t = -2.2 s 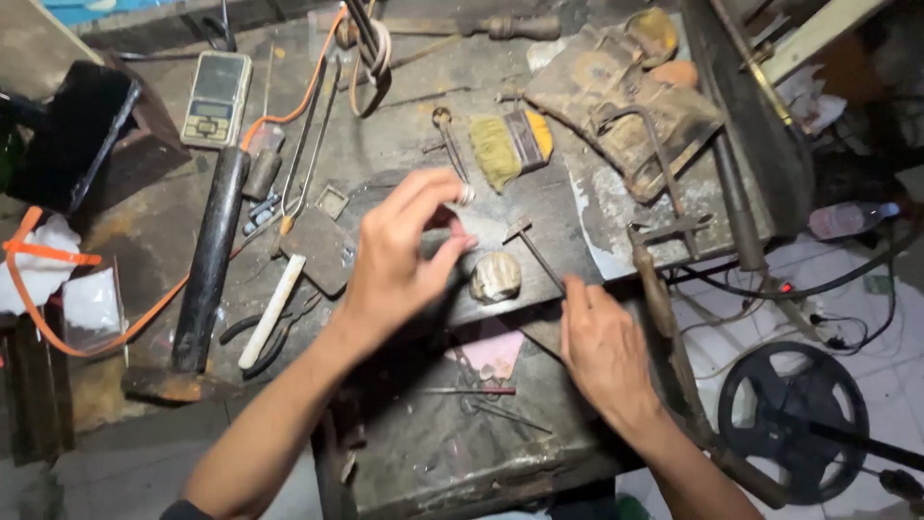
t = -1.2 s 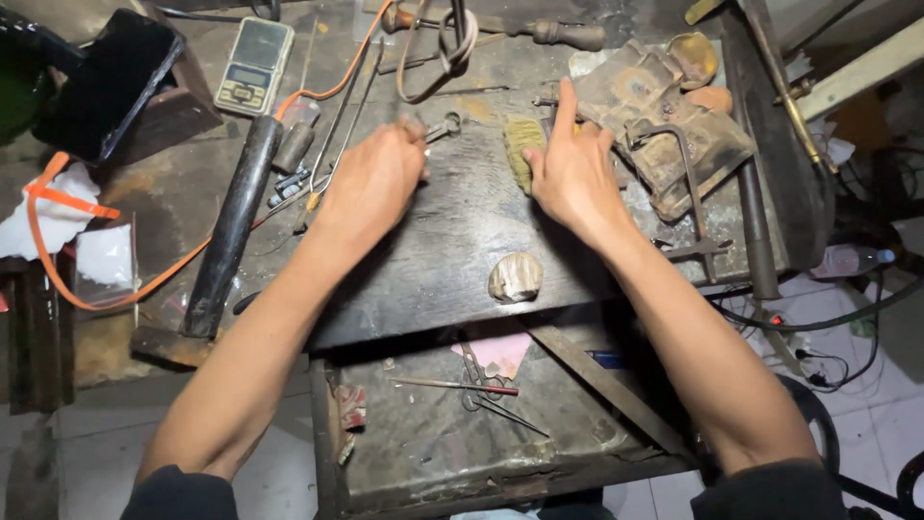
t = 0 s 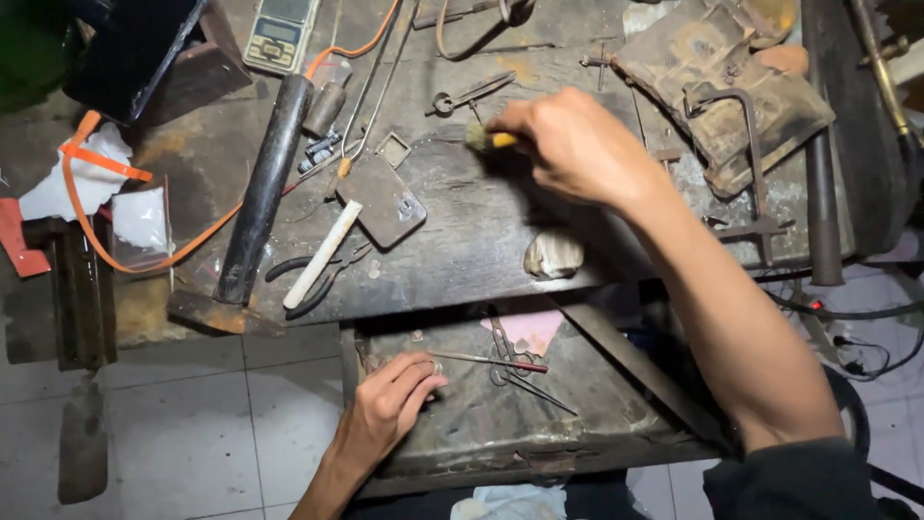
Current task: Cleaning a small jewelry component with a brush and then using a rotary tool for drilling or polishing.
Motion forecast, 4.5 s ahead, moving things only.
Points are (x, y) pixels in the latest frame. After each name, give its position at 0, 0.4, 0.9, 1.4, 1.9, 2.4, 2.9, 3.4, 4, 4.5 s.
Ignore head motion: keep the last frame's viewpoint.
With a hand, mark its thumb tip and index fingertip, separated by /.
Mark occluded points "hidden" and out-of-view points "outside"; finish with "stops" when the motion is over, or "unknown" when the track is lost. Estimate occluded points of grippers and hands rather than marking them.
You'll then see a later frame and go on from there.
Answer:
small silver ring: (436, 367) (440, 367) (428, 337) (430, 335) (425, 331) (423, 331) (426, 333) (426, 336) (430, 338) (432, 346)
yellow-handled bristle brush: (495, 139) (475, 241) (544, 121) (544, 196) hidden hidden hidden (509, 312) (488, 294) (497, 342)
left hand: (444, 381)/(434, 373) (418, 370)/(445, 367) (422, 359)/(433, 334) (433, 364)/(433, 335) (435, 365)/(428, 330) (431, 362)/(427, 332) (428, 362)/(430, 332) (430, 365)/(429, 333) (438, 370)/(434, 340) (446, 377)/(427, 376)
right hand: (530, 136)/(510, 144) (521, 238)/(456, 240) (582, 137)/(524, 120) (588, 217)/(529, 187) (630, 179)/(624, 104) (533, 216)/(512, 184) (529, 300)/(496, 248) (568, 369)/(522, 307) (517, 321)/(473, 284) (534, 362)/(491, 335)

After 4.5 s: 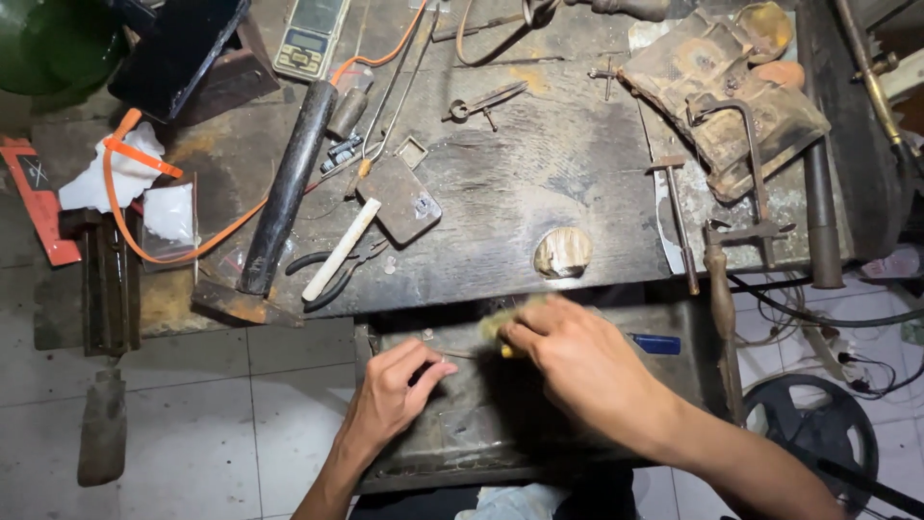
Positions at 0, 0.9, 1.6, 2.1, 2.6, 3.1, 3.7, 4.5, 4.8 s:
small silver ring: (443, 339) (445, 353) (440, 350) (436, 358) (433, 363) (429, 370) (415, 355) stops
yellow-handled bristle brush: (508, 329) hidden (486, 255) (522, 312) (533, 379) (558, 223) (576, 244) (559, 271) (570, 239)
left hand: (456, 370)/(437, 369) (445, 364)/(447, 356) (436, 358)/(434, 364) (455, 369)/(439, 367) (484, 366)/(502, 350) (431, 381)/(429, 373) (416, 363)/(411, 361) stops
right hand: (542, 354)/(501, 327) (531, 284)/(480, 225) (494, 266)/(485, 265) (576, 341)/(512, 304) (544, 405)/(547, 370) (583, 231)/(557, 215) (594, 274)/(567, 251) (595, 335)/(555, 295) (593, 267)/(568, 242)

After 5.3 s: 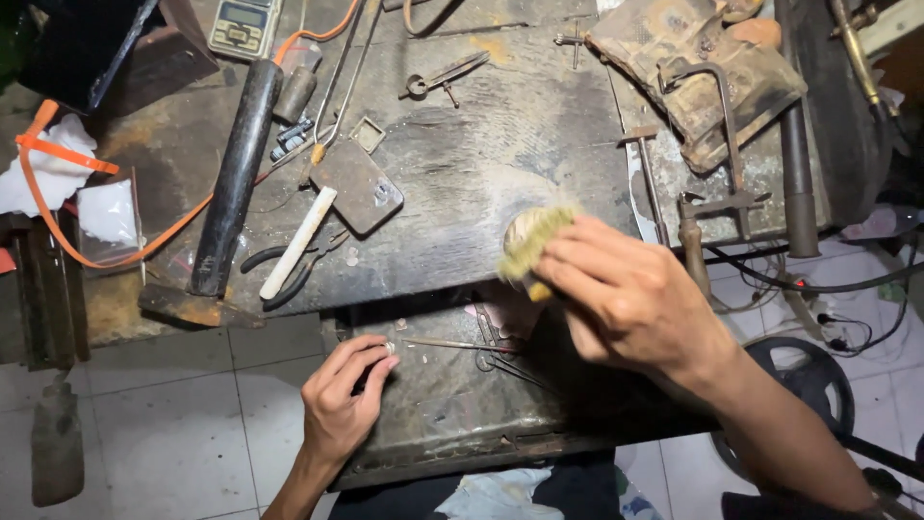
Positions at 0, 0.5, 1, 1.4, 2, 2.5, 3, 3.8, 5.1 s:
yellow-handled bristle brush: (536, 256) (613, 215) (570, 281) (522, 293) (531, 156) (467, 226) (452, 187) (441, 248) (616, 254)
left hand: (393, 356)/(388, 354) (394, 356)/(388, 354) (395, 359)/(388, 355) (395, 359)/(387, 357) (391, 356)/(384, 355) (390, 356)/(383, 352) (391, 355)/(383, 355) (393, 357)/(386, 358) (399, 352)/(408, 329)
right hand: (575, 289)/(534, 263) (665, 238)/(632, 209) (563, 334)/(566, 294) (539, 333)/(521, 303) (530, 177)/(511, 160) (513, 272)/(469, 194) (485, 216)/(440, 196) (476, 255)/(423, 247) (657, 306)/(624, 245)

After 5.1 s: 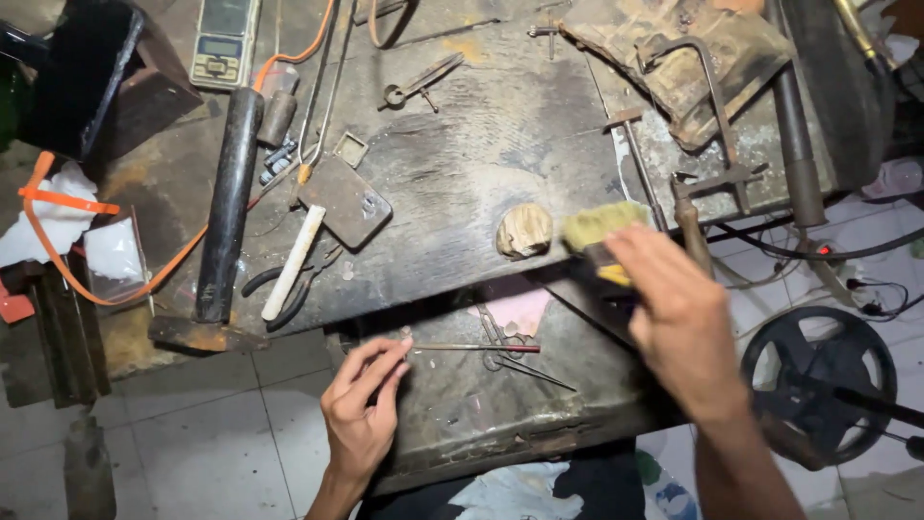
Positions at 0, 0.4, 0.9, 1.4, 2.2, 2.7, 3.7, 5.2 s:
small silver ring: (407, 351) (442, 347) (461, 329) (485, 306) (518, 242) (525, 237) (522, 237) (492, 195)
yellow-handled bristle brush: (606, 246) (509, 345) (504, 336) (540, 311) hidden hidden hidden (599, 359)
left hand: (401, 363)/(407, 340) (437, 340)/(432, 341) (471, 343)/(481, 323) (485, 303)/(484, 310) (524, 251)/(518, 226) (523, 243)/(514, 227) (532, 243)/(517, 227) (494, 210)/(481, 200)
right hand: (654, 295)/(612, 237) (554, 371)/(523, 339) (513, 342)/(532, 339) (548, 329)/(570, 297) (539, 256)/(535, 258) (534, 240)/(534, 227) (535, 242)/(533, 243) unknown

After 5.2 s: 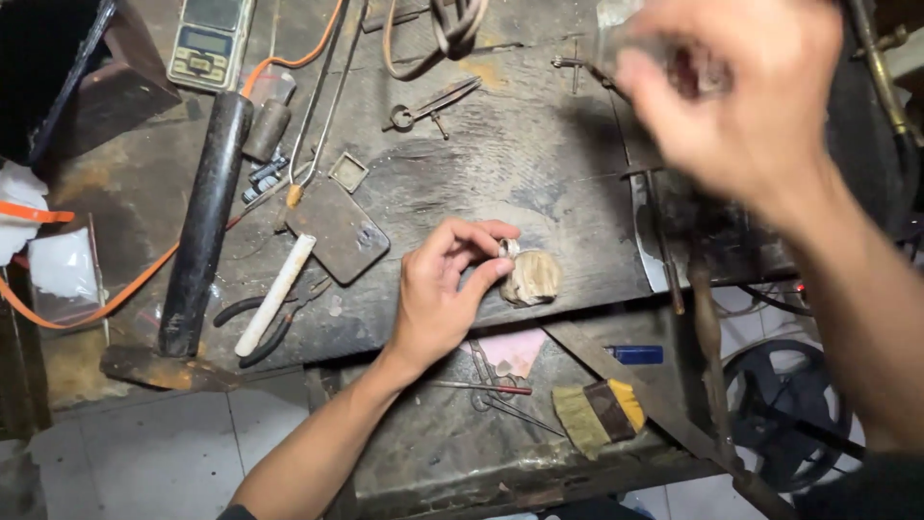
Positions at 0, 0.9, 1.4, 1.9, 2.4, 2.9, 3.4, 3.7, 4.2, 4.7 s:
small silver ring: (508, 247) (554, 258) stops
awl-like tool with bulbous handle: hidden (636, 321) (600, 295) (600, 294) (600, 293) (600, 286) (590, 283) (596, 278) stops
left hand: (509, 263)/(496, 252) (546, 262)/(557, 253) (548, 260)/(557, 248) (546, 257)/(556, 247) (545, 256)/(556, 247) (548, 258)/(557, 251) stops

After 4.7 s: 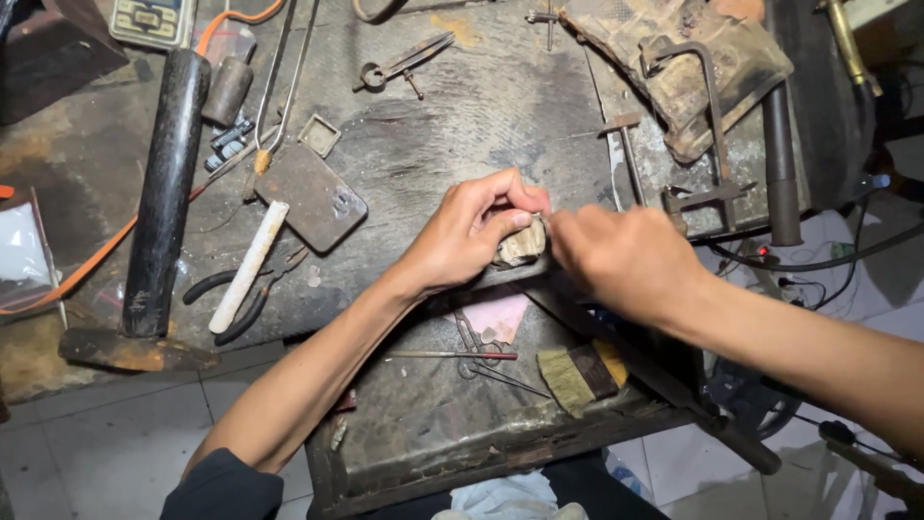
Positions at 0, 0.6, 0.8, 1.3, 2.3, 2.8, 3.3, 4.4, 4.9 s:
small silver ring: (539, 215) (536, 213) (535, 212) (535, 211) (538, 215) (537, 216) (535, 212) (513, 201) (513, 207)
awl-like tool with bulbous handle: (581, 230) (581, 236) (583, 235) (584, 235) (584, 227) (580, 222) (586, 217) (519, 68) (519, 68)
left hand: (533, 215)/(535, 209) (528, 212)/(532, 207) (527, 211)/(531, 207) (527, 211)/(532, 207) (528, 213)/(532, 208) (529, 213)/(532, 209) (526, 210)/(532, 203) (518, 213)/(509, 186) (514, 214)/(507, 189)
right hand: (556, 230)/(558, 235) (556, 227)/(546, 227) (558, 225)/(547, 225) (557, 222)/(548, 226) (559, 223)/(554, 228) (552, 225)/(559, 232) (563, 216)/(563, 216) (571, 244)/(570, 228) (590, 277)/(577, 272)

